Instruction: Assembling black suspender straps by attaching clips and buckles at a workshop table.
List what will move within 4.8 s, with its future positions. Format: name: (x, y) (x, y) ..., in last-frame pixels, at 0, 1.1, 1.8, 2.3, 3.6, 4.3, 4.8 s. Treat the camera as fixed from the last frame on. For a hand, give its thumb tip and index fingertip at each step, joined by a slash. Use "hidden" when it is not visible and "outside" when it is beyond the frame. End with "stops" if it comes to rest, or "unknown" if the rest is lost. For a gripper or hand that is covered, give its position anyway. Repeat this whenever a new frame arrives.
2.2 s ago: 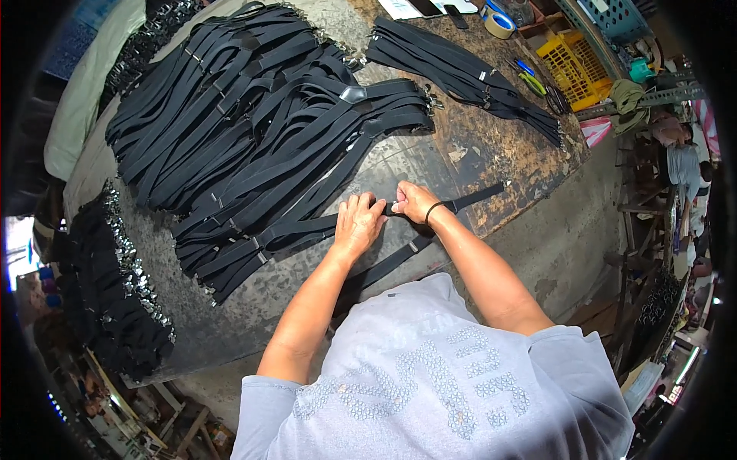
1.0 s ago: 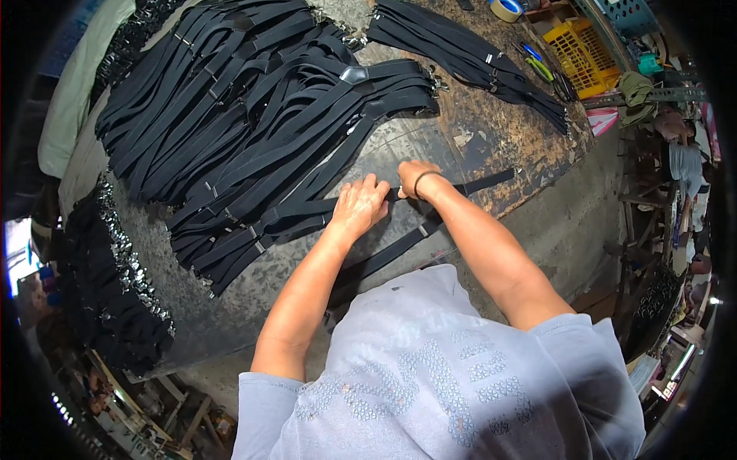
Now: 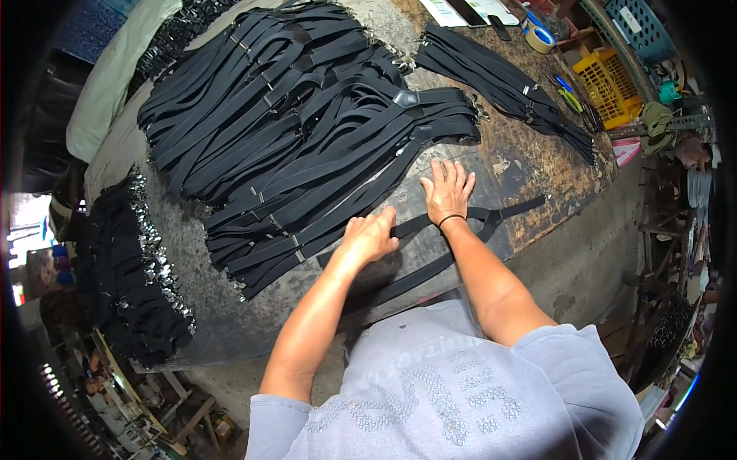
black Y-shaped suspenders: (415, 225) (399, 228) (373, 248) (394, 239) (461, 194) hidden hidden
left hand: (394, 241)/(387, 222) (308, 222)/(342, 260) (279, 288)/(274, 286) (305, 283)/(300, 281) (454, 203)/(436, 159) unknown
right hand: (423, 181)/(435, 161) (433, 179)/(441, 161) (437, 178)/(444, 161) (427, 178)/(441, 159) (491, 152)/(486, 140) (380, 105)/(348, 117) unknown

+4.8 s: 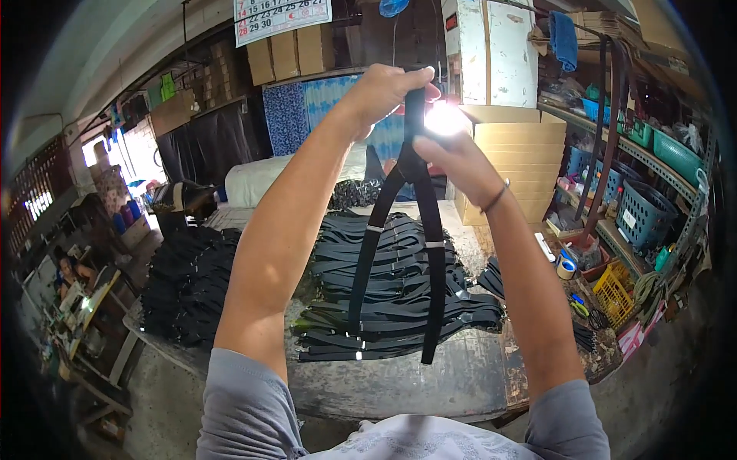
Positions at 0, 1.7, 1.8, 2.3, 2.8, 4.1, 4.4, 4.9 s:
black Y-shaped suspenders: (412, 170) (479, 273) (496, 300) (478, 371) stops
left hand: (433, 71)/(425, 95) (423, 361)/(443, 355) (407, 382)/(417, 381) (397, 392)/(398, 371) (402, 430)/(401, 416) (474, 397)/(477, 386) stops
right hand: (415, 146)/(409, 146) (495, 165)/(488, 166) (530, 199)/(522, 200) (536, 355)/(533, 358) (536, 359)/(536, 360) (480, 392)/(485, 388) (482, 392)/(486, 387) (487, 389)/(491, 386)

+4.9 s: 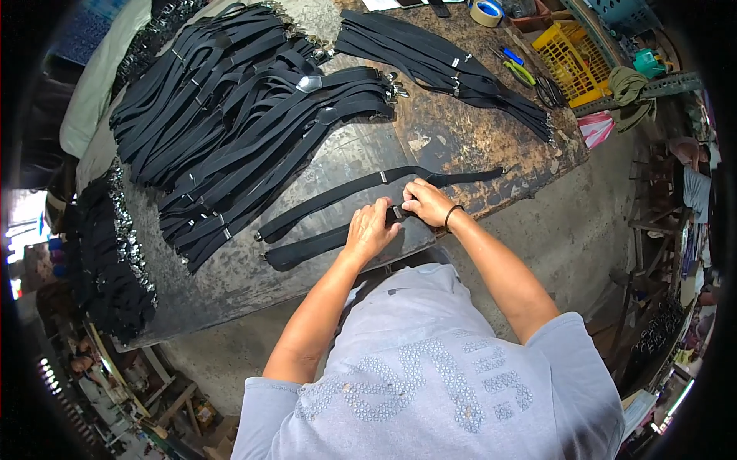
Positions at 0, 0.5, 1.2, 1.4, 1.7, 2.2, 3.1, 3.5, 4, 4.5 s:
black Y-shaped suspenders: (383, 178) (381, 178) (381, 178) (381, 178) (381, 178) (381, 177) (382, 179) (393, 207) (355, 237) (348, 236)
left hand: (395, 226)/(388, 204) (400, 219)/(391, 203) (398, 219)/(391, 203) (397, 220)/(392, 203) (398, 217)/(396, 200) (394, 206)/(388, 206) (389, 212)/(380, 210) (385, 218)/(373, 207) (307, 271)/(295, 272) (246, 288)/(241, 295)
right hand: (404, 204)/(409, 198) (399, 204)/(399, 202) (402, 204)/(396, 203) (401, 207)/(396, 203) (397, 214)/(399, 205) (399, 213)/(401, 206) (396, 212)/(401, 207) (404, 178)/(413, 167) (381, 177)/(392, 148) (380, 177)/(392, 149)

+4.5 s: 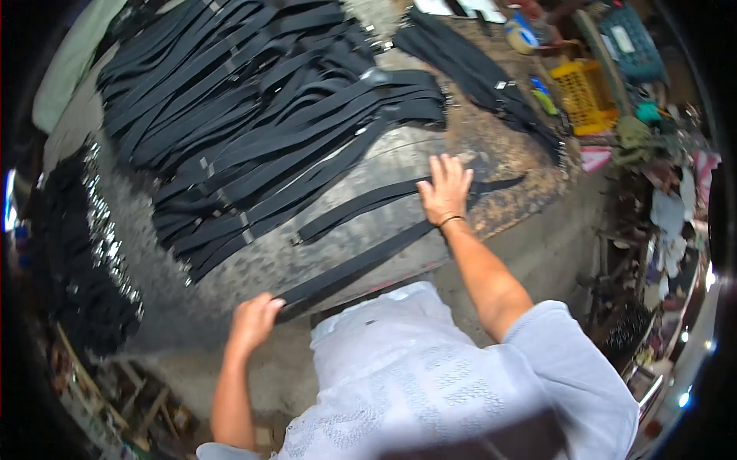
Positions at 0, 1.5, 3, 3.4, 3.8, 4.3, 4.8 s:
black Y-shaped suspenders: (397, 243) hidden (547, 191) (506, 104) (494, 89) (482, 98) hidden

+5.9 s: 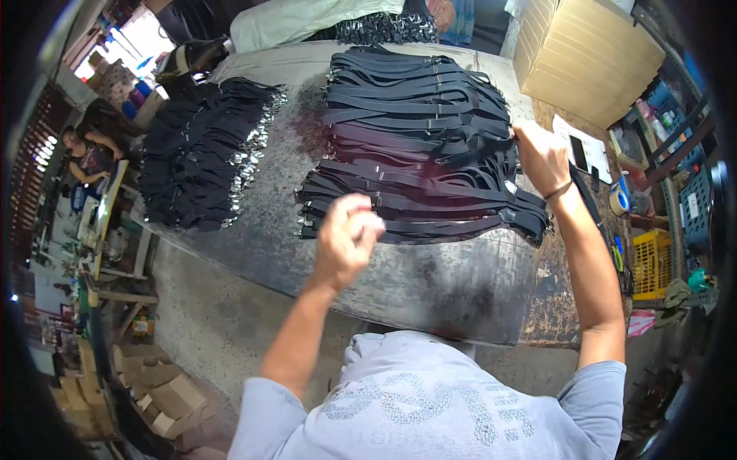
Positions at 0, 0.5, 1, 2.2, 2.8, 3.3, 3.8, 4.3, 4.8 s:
black Y-shaped suspenders: (443, 155) (245, 96) (472, 149) (414, 244) (448, 288) (419, 278) (465, 310) (464, 301) (432, 294)
left hand: (379, 227)/(376, 224) outside (306, 197)/(305, 188) (398, 268)/(345, 176) (364, 252)/(336, 204) (505, 313)/(435, 205) (358, 254)/(311, 208) (333, 295)/(317, 272) (329, 284)/(318, 263)

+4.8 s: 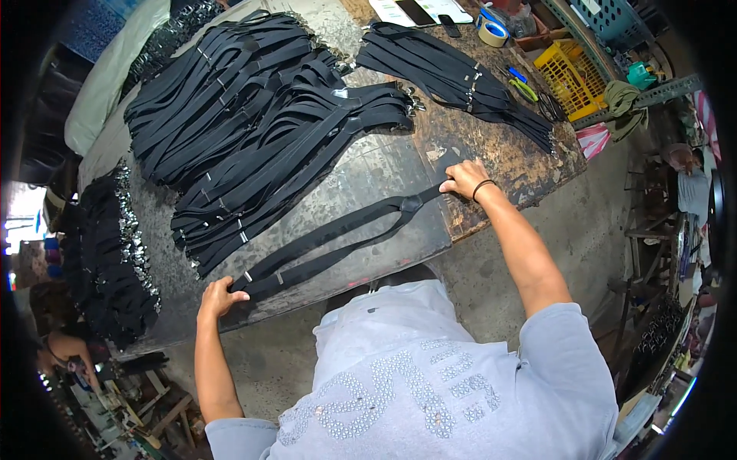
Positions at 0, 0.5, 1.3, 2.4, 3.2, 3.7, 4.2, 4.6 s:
black Y-shaped suspenders: (334, 247) (320, 262) (305, 250) (304, 252) (327, 259) (339, 258) (357, 240) (362, 240)
left hand: (248, 299)/(229, 288) (246, 289)/(228, 274) (292, 282)/(283, 271) (295, 284)/(285, 272) (281, 281)/(277, 282) (280, 282)/(275, 284) (358, 256)/(353, 241) (359, 255)/(352, 243)
right hand: (441, 190)/(453, 182) (452, 184)/(465, 171) (301, 269)/(303, 259) (305, 279)/(294, 264) (360, 252)/(354, 240) (376, 245)/(370, 230) (375, 246)/(367, 226) (376, 237)/(378, 222)

